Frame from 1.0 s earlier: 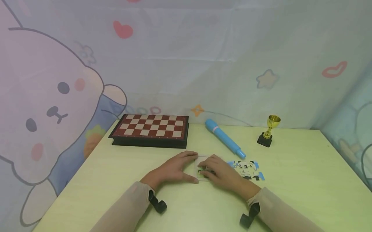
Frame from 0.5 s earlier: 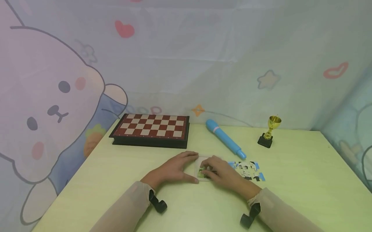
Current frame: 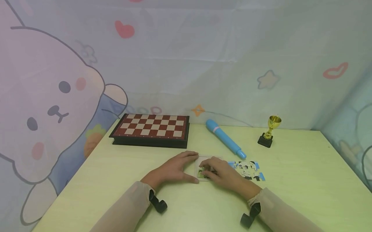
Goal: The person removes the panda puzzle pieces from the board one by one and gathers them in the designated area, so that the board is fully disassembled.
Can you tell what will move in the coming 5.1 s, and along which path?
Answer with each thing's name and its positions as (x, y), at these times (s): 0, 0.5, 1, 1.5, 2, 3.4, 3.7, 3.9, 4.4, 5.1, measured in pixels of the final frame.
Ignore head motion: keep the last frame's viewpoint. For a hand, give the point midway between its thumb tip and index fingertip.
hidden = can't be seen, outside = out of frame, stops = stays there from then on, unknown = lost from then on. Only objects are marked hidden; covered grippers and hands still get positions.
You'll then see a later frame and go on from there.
green puzzle corner piece: (202, 173) (203, 173) (202, 173) (203, 172) (218, 172) (235, 188) stops
right hand: (199, 167) (199, 168) (200, 168) (200, 168) (214, 169) (229, 180) stops

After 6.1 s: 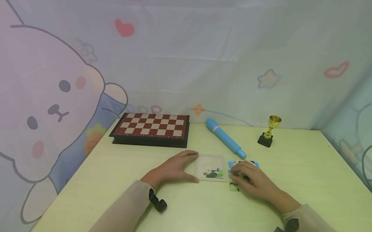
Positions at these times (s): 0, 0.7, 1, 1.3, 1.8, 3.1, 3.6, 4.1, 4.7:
right hand: (228, 173) (213, 165) (205, 165) (204, 167) stops

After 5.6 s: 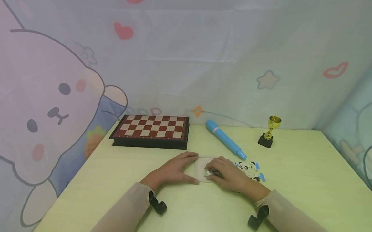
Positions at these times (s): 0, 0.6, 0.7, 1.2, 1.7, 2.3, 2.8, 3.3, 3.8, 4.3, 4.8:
black and white panda puzzle piece: (210, 173) (211, 173) (211, 173) (211, 173) (211, 173) (211, 173) (213, 174) (223, 174) (240, 178) (248, 187) (248, 188)
right hand: (204, 171) (205, 170) (205, 170) (205, 170) (205, 170) (205, 171) (207, 171) (219, 172) (237, 177) (240, 182) (240, 183)

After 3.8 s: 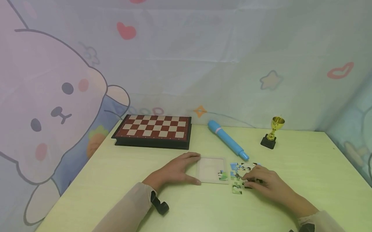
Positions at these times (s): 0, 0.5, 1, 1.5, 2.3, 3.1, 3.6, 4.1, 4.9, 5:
black and white panda puzzle piece: (243, 179) (251, 188) (251, 189) (251, 190) stops
right hand: (239, 178) (243, 183) (243, 184) (243, 185) (243, 185) (220, 170) (215, 171) stops

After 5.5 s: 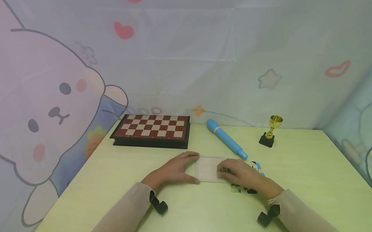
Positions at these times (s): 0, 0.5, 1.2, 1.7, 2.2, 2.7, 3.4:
green and blue puzzle corner piece: (223, 170) (222, 171) (221, 171) (222, 170) (227, 170) (256, 174) (268, 192)
right hand: (215, 170) (215, 171) (214, 169) (216, 169) (220, 169) (247, 173) (259, 184)

